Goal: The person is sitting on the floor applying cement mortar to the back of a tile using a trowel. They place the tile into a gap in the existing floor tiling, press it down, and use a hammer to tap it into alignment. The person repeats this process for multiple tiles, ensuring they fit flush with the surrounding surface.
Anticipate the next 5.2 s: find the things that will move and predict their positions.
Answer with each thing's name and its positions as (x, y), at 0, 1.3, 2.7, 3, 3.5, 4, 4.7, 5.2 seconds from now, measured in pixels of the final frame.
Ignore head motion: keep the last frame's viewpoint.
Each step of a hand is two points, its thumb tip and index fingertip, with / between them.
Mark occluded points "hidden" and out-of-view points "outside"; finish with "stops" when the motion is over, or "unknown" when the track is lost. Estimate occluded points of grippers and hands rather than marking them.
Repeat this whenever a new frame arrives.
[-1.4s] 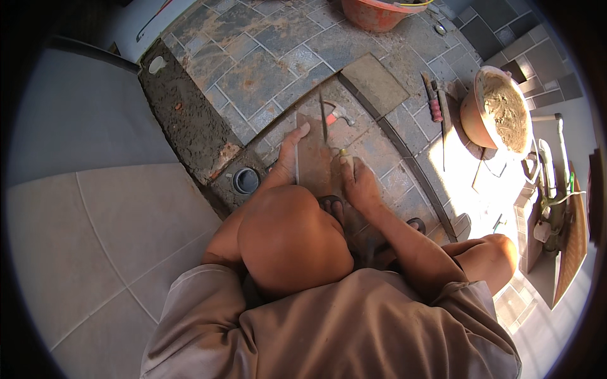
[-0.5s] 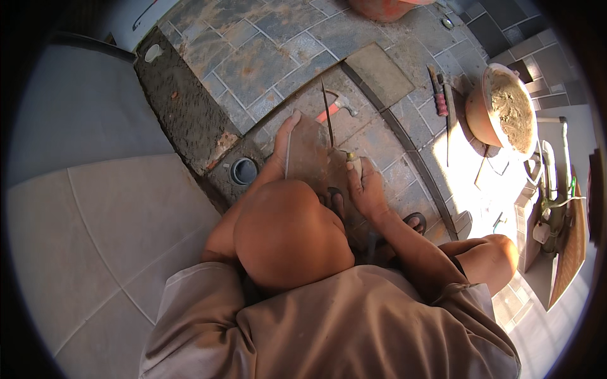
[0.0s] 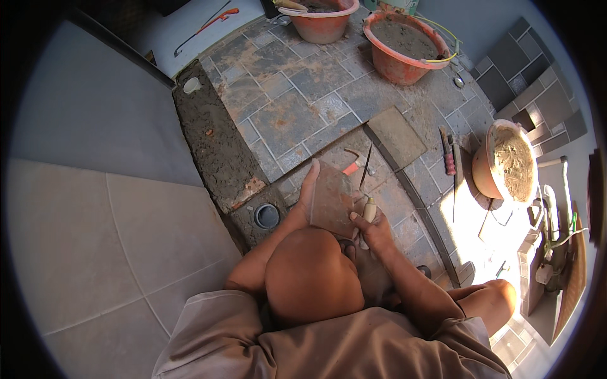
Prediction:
grey patterned tile with brown back: (333, 199) (304, 191) (311, 192) (313, 192) (316, 200) (330, 205) (343, 200) (338, 204)
pointed trowel with wooden handle: (362, 184) (333, 210) (373, 199) (369, 206) (348, 207) (384, 207) (401, 171) (379, 187)
left hand: (314, 159)/(347, 170) (327, 181)/(334, 182) (333, 178)/(346, 169) (331, 172)/(346, 170) (333, 174)/(347, 173) (319, 163)/(352, 172) (337, 165)/(357, 169) (338, 200)/(337, 191)
right hand: (352, 214)/(357, 210) (360, 227)/(369, 222) (364, 232)/(369, 227) (364, 230)/(371, 222) (365, 231)/(373, 226) (367, 232)/(373, 228) (368, 205)/(383, 200) (378, 213)/(387, 209)

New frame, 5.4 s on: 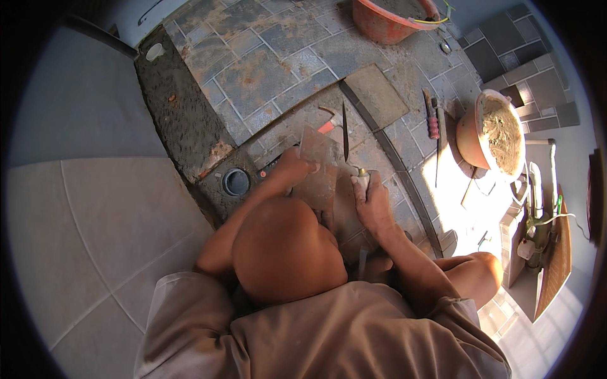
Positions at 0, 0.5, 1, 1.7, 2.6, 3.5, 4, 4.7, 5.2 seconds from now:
grey patterned tile with brown back: (318, 169) (314, 167) (313, 164) (291, 115) (186, 137) (192, 148) stops
pointed trowel with wooden handle: (346, 155) (336, 163) (364, 145) (323, 119) (224, 147) (221, 151) (220, 150) (235, 126) (224, 144)
left hand: (318, 164)/(315, 158) (313, 161)/(307, 155) (311, 155)/(315, 149) (252, 88)/(278, 85) (158, 117)/(167, 119) (171, 137)/(170, 141) stops
right hand: (354, 182)/(365, 178) (359, 186)/(368, 179) (358, 175)/(370, 173) (325, 143)/(327, 149) (243, 156)/(250, 163) (237, 156)/(249, 156) (235, 159)/(246, 156) (230, 154)/(242, 154) (244, 161)/(253, 155)

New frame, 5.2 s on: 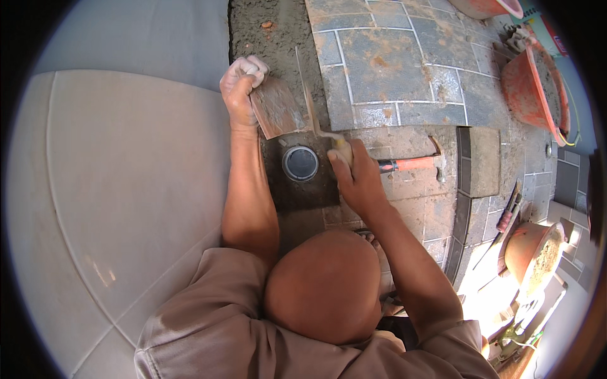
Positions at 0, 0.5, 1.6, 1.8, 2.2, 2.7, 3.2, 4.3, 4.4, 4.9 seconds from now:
grey patterned tile with brown back: (278, 107) (302, 130) (292, 187) (293, 183) (292, 184) (291, 183) (305, 137) (501, 199) (496, 208) (453, 196)
pointed trowel with wooden handle: (314, 121) (402, 215) (412, 225) stops
claw hammer with orange and black handle: (401, 165) (401, 165) (393, 203) (374, 183) (354, 153) (366, 191) (445, 216) (446, 225) stops
left hand: (253, 80)/(251, 82) (265, 66)/(262, 81) (274, 127)/(282, 143) (266, 127)/(279, 140) (267, 128)/(278, 139) (266, 128)/(275, 140) (264, 36)/(275, 62) (515, 123)/(493, 95) (515, 149)/(506, 117) (488, 166)/(484, 156)
right hand: (333, 158)/(343, 153) (412, 237)/(416, 220) (403, 212)/(407, 199) (375, 189)/(378, 183) (357, 155)/(360, 152) (365, 194)/(370, 188) (441, 223)/(446, 218) (525, 242)/(521, 220) (523, 242)/(518, 222) (482, 208)/(477, 194)

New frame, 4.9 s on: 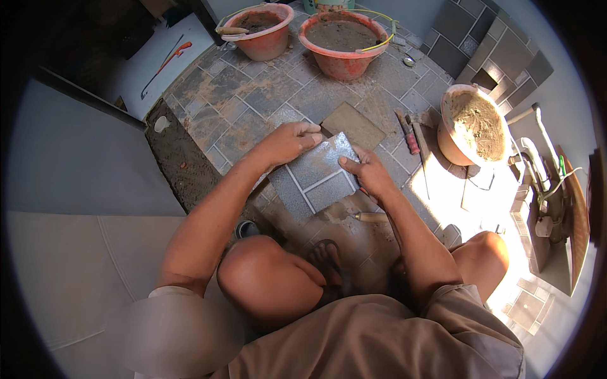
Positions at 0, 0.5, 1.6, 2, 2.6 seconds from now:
grey patterned tile with brown back: (316, 175) (344, 184) (348, 130) stops
left hand: (313, 140)/(314, 136) (330, 164)/(333, 164) (336, 136)/(333, 140) stops
right hand: (340, 161)/(337, 157) (356, 187)/(359, 181) (377, 157)/(385, 139) (375, 157)/(383, 140) (372, 159)/(382, 139)

